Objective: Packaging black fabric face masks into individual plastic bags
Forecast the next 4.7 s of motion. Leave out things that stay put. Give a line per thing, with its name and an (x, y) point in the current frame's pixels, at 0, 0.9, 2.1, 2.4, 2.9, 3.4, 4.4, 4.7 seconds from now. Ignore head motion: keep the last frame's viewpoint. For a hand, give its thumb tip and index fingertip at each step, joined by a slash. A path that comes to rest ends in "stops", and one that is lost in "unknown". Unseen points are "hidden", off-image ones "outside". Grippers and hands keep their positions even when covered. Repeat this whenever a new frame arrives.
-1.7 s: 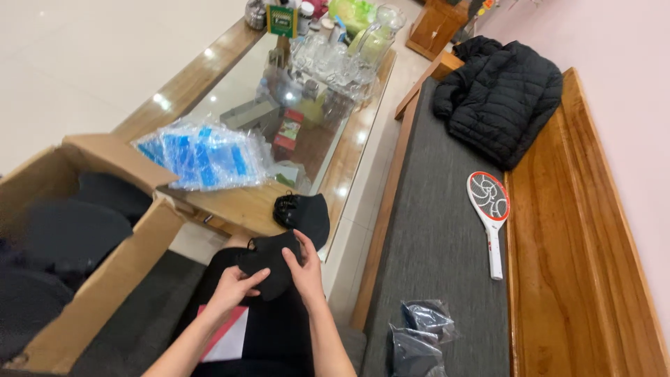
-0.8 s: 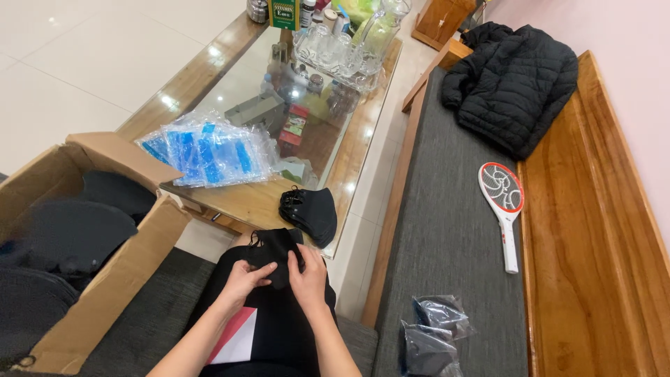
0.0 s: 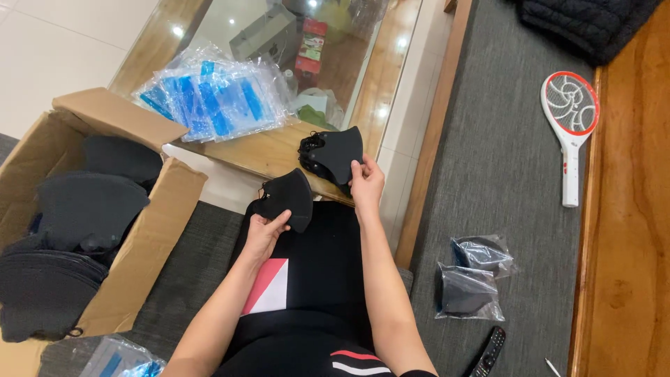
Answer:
small bunch of black face masks: (287, 199) (305, 201) (306, 205) (304, 207) (296, 202) (288, 193) (294, 189) (296, 191)
black face mask: hidden hidden hidden hidden hidden (308, 182) (342, 148) (341, 155)
left hand: (290, 213)/(286, 201) (305, 212)/(305, 206) (304, 216)/(305, 210) (307, 218)/(308, 207) (304, 213)/(304, 204) (300, 208)/(298, 199) stops
right hand: (356, 163)/(359, 156) (351, 166)/(355, 155) (318, 196)/(330, 168) (319, 192)/(316, 177) (311, 191)/(313, 187) (310, 201)/(311, 194) (356, 161)/(362, 155) (355, 169)/(365, 160)

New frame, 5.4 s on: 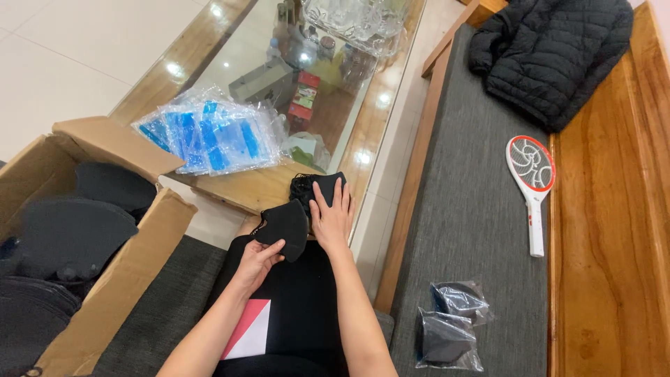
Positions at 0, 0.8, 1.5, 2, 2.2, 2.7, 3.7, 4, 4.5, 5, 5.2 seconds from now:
black face mask: hidden hidden hidden (301, 221) (300, 218) (326, 191) (326, 194) stops
right hand: (312, 201)/(314, 183) (300, 230)/(311, 206) (302, 225)/(301, 223) (297, 233)/(300, 227) (300, 233)/(300, 228) (336, 202)/(342, 197) (339, 204)/(346, 194) (337, 208)/(343, 198) (302, 233)/(309, 212) (305, 223)/(306, 206) (300, 225)/(299, 215)

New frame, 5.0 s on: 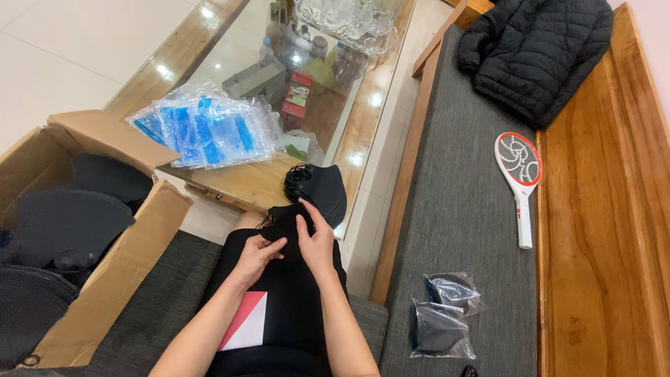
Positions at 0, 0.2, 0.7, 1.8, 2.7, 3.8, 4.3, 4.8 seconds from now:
small bunch of black face masks: (285, 227) (281, 225) (270, 218) (272, 227) (274, 217) stops
black face mask: hidden hidden (289, 209) (289, 199) (326, 185) stops
left hand: (286, 241)/(285, 235) (285, 239)/(285, 234) (276, 233)/(274, 228) stops
right hand: (300, 215)/(301, 198) (295, 217)/(294, 207) (289, 221)/(290, 215) (309, 211)/(311, 206) (336, 203)/(343, 191) stops

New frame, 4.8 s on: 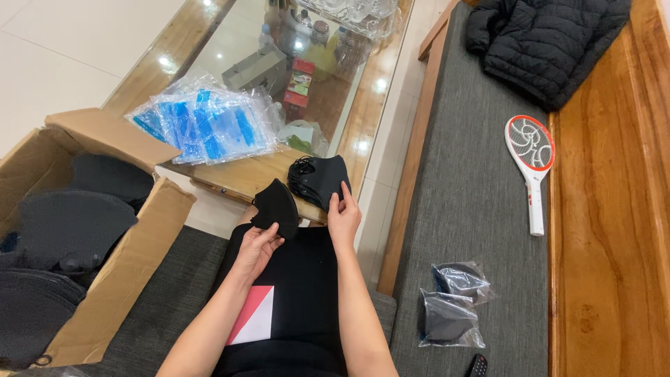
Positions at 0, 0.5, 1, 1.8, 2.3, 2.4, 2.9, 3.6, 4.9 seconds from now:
black face mask: hidden hidden hidden (280, 201) (322, 174) (326, 178) (327, 179) stops
right hand: (337, 196)/(344, 183) (340, 201)/(340, 188) (300, 214)/(305, 200) (284, 228)/(281, 218) (327, 197)/(337, 191) (331, 197)/(342, 192) (337, 198)/(351, 187) (335, 201)/(339, 189) (324, 211)/(320, 203)

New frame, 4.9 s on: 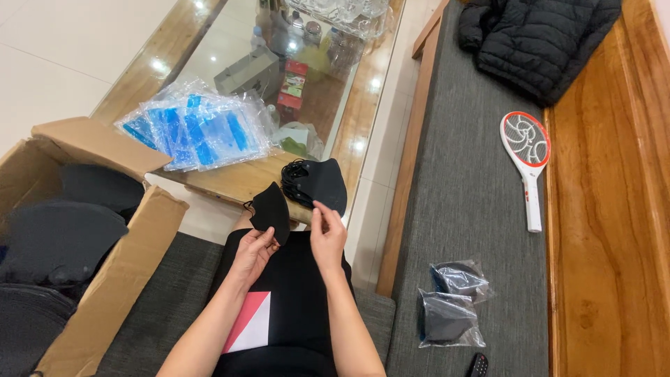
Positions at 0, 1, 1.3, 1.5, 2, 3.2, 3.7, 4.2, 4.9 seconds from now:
small bunch of black face masks: (270, 212) (273, 209) (318, 179) (319, 180) hidden hidden hidden hidden hidden
stack of black face masks: (316, 185) (316, 185) (316, 185) (316, 185) (315, 189) (317, 199) (320, 203) (318, 204) (300, 223)
left hand: (273, 229)/(271, 233) (275, 229)/(274, 224) (276, 231)/(277, 222) (277, 230)/(278, 220) (282, 226)/(282, 217) (312, 206)/(322, 184) (305, 212)/(325, 188) (306, 213)/(325, 186) (299, 211)/(293, 189)
right hand: (317, 211)/(312, 203) (289, 214)/(290, 207) (333, 188)/(339, 181) (333, 190)/(346, 181) (326, 196)/(344, 191) (321, 209)/(329, 192) (325, 212)/(331, 196) (323, 213)/(329, 202) (306, 229)/(309, 210)

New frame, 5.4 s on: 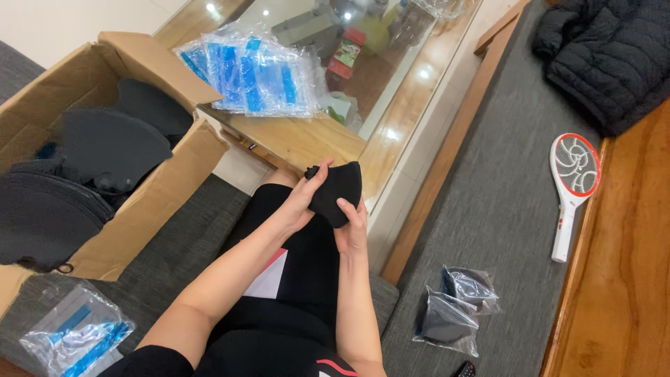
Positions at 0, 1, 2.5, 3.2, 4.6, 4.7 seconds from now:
stack of black face masks: (335, 192) (353, 192) (343, 193) (373, 178) (355, 184) (349, 183)
clear plastic bag with blue strip: (285, 82) (282, 82) (337, 111) (325, 147) (338, 147) (330, 146)
left hand: (325, 161)/(333, 160) (272, 99)/(277, 93) (305, 140)/(321, 130) (342, 170)/(337, 169) (333, 176)/(321, 159) (341, 183)/(335, 163)
right hand: (337, 199)/(347, 184) (355, 199)/(364, 191) (345, 198)/(361, 177) (373, 181)/(391, 172) (360, 189)/(373, 175) (355, 197)/(368, 179)

